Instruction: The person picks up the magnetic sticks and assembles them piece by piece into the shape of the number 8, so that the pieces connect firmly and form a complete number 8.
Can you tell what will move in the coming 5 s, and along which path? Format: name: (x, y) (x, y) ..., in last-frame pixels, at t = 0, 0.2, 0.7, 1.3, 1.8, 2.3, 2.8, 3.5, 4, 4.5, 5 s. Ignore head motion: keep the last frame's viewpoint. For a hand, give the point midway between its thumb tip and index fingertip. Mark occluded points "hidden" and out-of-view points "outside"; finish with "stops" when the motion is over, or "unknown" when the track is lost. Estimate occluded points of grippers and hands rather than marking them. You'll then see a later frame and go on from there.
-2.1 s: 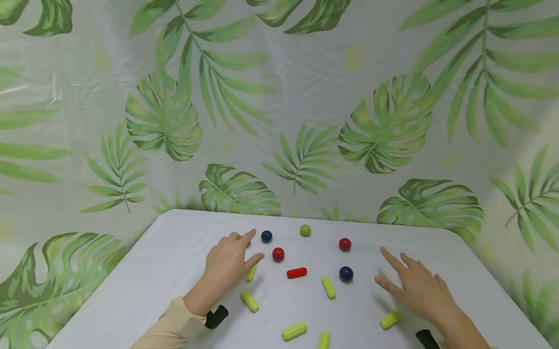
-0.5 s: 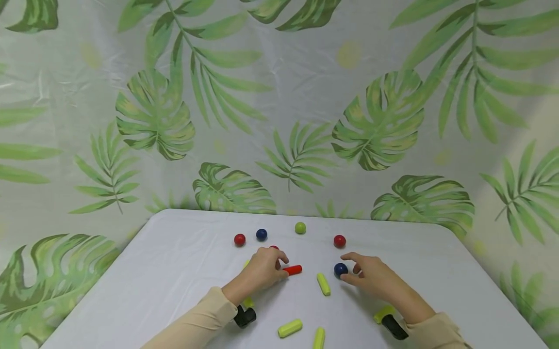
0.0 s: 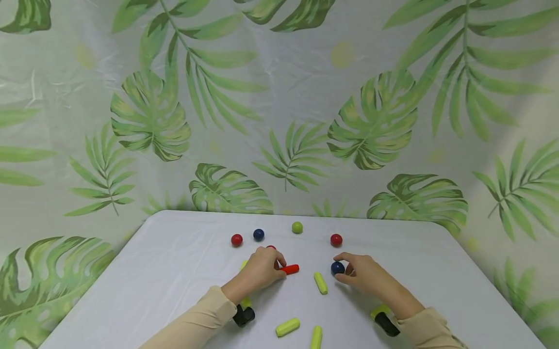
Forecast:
red magnetic stick: (290, 269) (291, 270) (293, 270) (302, 261) (305, 258) stops
dark blue magnetic ball: (337, 269) (337, 269) (339, 271) (337, 267) (335, 265) (332, 263) (329, 262) (326, 260) stops
left hand: (289, 270) (289, 270) (292, 270) (300, 261) (304, 258) (307, 257) (308, 257) (309, 257) (309, 257) (307, 254) (291, 241)
right hand: (337, 267) (338, 268) (338, 270) (337, 267) (335, 264) (332, 264) (329, 262) (326, 260) stops

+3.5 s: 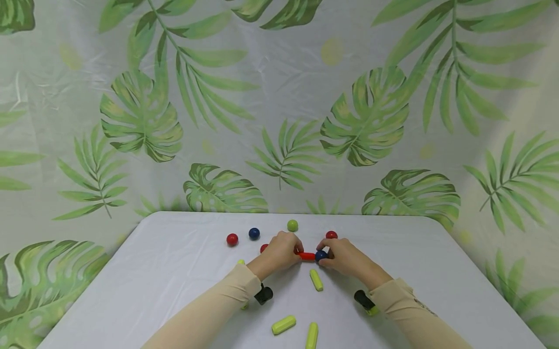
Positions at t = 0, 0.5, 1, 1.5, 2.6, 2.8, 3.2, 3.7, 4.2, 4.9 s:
red magnetic ball: (264, 248) (264, 248) (264, 248) (264, 248) (264, 248) (265, 250) (265, 250) (267, 246) (271, 246) (277, 247)
left hand: (304, 255) (304, 255) (302, 252) (286, 240) (273, 248) (273, 249) (272, 250) (274, 247) (279, 246) (284, 249)

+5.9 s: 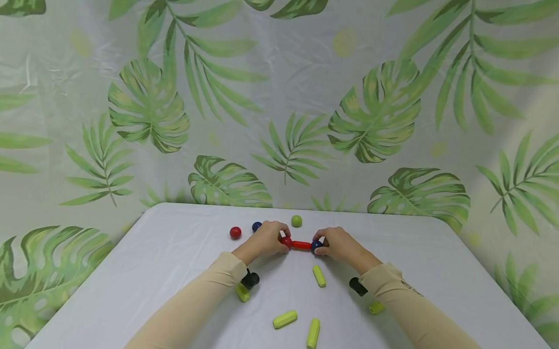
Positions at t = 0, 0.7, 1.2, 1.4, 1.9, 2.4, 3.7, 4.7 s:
left hand: (293, 244) (293, 244) (293, 244) (293, 244) (293, 243) (289, 241) (251, 284) (251, 287)
right hand: (317, 247) (316, 246) (314, 244) (311, 243) (301, 242) (296, 243) (291, 244) (291, 243)

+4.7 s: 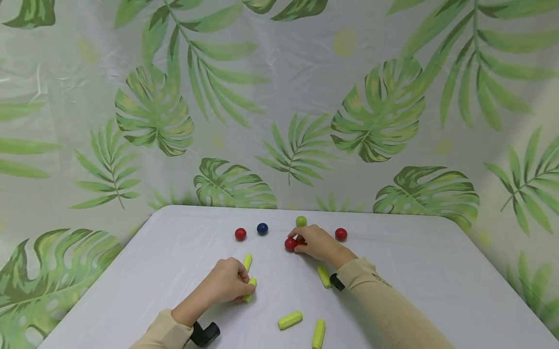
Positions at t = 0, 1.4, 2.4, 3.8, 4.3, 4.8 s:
yellow-green magnetic stick: (250, 289) (283, 265) (286, 258) stops
left hand: (255, 288) (286, 263) (289, 257) stops

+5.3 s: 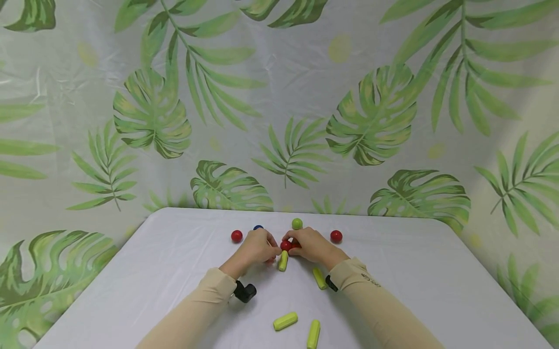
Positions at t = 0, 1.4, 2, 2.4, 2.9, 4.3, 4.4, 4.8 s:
dark blue magnetic ball: (258, 229) (258, 229) (258, 229) (259, 231) (260, 229) (272, 236) (273, 238) (276, 255)
left hand: (282, 251) (269, 222) (268, 227) (267, 230) (267, 231) (279, 238) (279, 240) (281, 256)

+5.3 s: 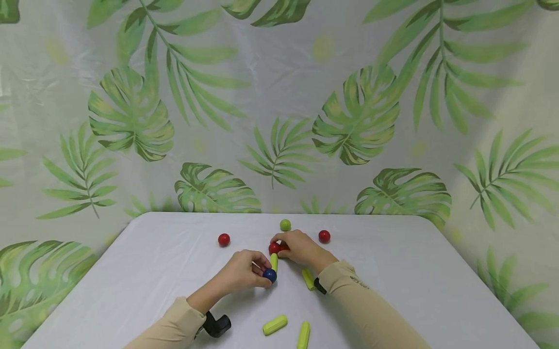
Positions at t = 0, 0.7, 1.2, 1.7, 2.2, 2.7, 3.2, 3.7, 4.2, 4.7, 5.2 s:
right hand: (278, 250) (279, 249) (278, 250) (278, 250) (278, 249) (287, 247) (301, 249) (308, 256) (311, 273) (311, 281) (310, 282)

